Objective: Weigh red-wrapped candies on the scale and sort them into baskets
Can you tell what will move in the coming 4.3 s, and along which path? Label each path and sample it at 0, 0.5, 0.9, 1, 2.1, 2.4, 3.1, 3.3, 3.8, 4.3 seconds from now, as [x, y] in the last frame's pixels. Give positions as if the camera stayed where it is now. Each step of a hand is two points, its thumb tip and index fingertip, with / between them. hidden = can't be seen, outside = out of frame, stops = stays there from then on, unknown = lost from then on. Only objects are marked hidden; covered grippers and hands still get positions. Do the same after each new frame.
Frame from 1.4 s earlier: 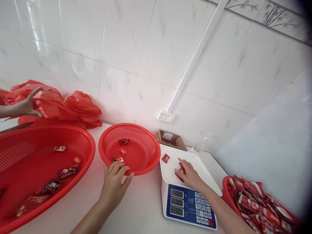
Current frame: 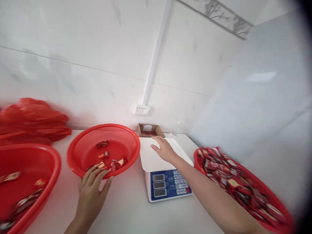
handful of red candy packets: hidden hidden hidden hidden [238, 162] [202, 151] [160, 153] stops
left hand: [109, 177]/[109, 172] [118, 180]/[118, 169] [141, 181]/[143, 174] [140, 182]/[143, 175] [136, 184]/[141, 181] [135, 185]/[142, 182] [121, 172]/[120, 163] [123, 173]/[123, 165] [129, 178]/[132, 171] [128, 177]/[131, 171]
right hand: [152, 144]/[151, 137] [216, 175]/[215, 166] [204, 156]/[205, 149] [204, 157]/[204, 151] [231, 158]/[232, 161] [195, 147]/[197, 153] [163, 149]/[165, 145] [167, 151]/[164, 148] [184, 149]/[181, 148] [167, 149]/[165, 143]

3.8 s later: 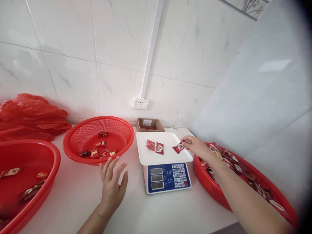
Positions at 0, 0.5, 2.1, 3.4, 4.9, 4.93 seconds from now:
small red-wrapped candies: hidden hidden hidden [236, 158] [175, 143] [175, 143]
left hand: [124, 171]/[127, 165] [123, 170]/[126, 165] [129, 174]/[132, 171] [129, 174]/[132, 171] unknown
right hand: [182, 143]/[179, 142] [165, 143]/[163, 137] unknown

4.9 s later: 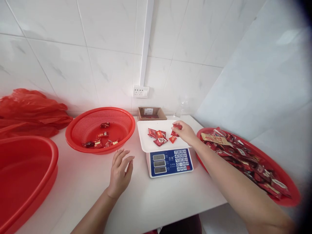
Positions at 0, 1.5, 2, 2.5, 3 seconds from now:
handful of red candy packets: [158, 136] [158, 136] [158, 136] [158, 136] [152, 135]
small red-wrapped candies: [176, 129] [176, 131] [187, 135] hidden hidden
right hand: [172, 128]/[172, 125] [171, 135]/[170, 133] [182, 131]/[181, 131] [173, 139]/[173, 130] [148, 135]/[146, 132]

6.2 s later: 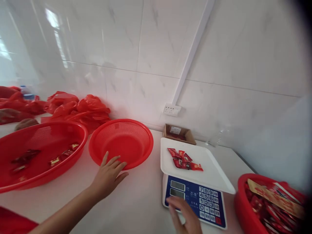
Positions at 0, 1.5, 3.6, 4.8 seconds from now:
small red plastic basket: [121, 144] [124, 152] [120, 143] [120, 143]
left hand: [126, 173]/[126, 166] [117, 179]/[120, 174] [152, 186]/[158, 183] [145, 175]/[146, 167]

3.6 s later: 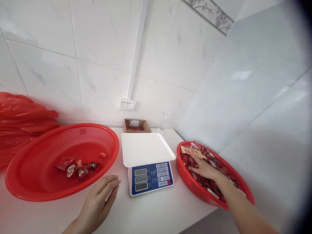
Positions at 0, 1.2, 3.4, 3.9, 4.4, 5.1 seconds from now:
red and white candy packets: hidden [157, 143] [141, 147] stops
left hand: [116, 188]/[121, 183] [106, 181]/[108, 172] [110, 183]/[112, 179] stops
right hand: [190, 166]/[188, 153] [157, 139]/[156, 139] [193, 165]/[193, 161] [184, 159]/[182, 154] [184, 156]/[181, 154] [170, 147]/[169, 147]

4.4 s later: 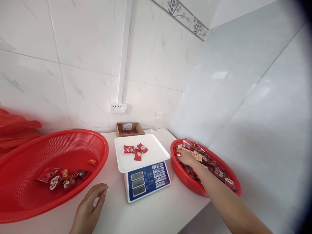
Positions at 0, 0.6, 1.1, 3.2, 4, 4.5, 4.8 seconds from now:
few red-wrapped candies: hidden [168, 147] [147, 147] hidden hidden hidden hidden
red candy packet: hidden hidden hidden hidden hidden [210, 156] [207, 149]
right hand: [177, 155]/[174, 153] [164, 147]/[163, 147] [145, 144]/[143, 142] [207, 158]/[202, 158] [200, 164]/[203, 167] [206, 157]/[207, 162] [203, 149]/[202, 150]

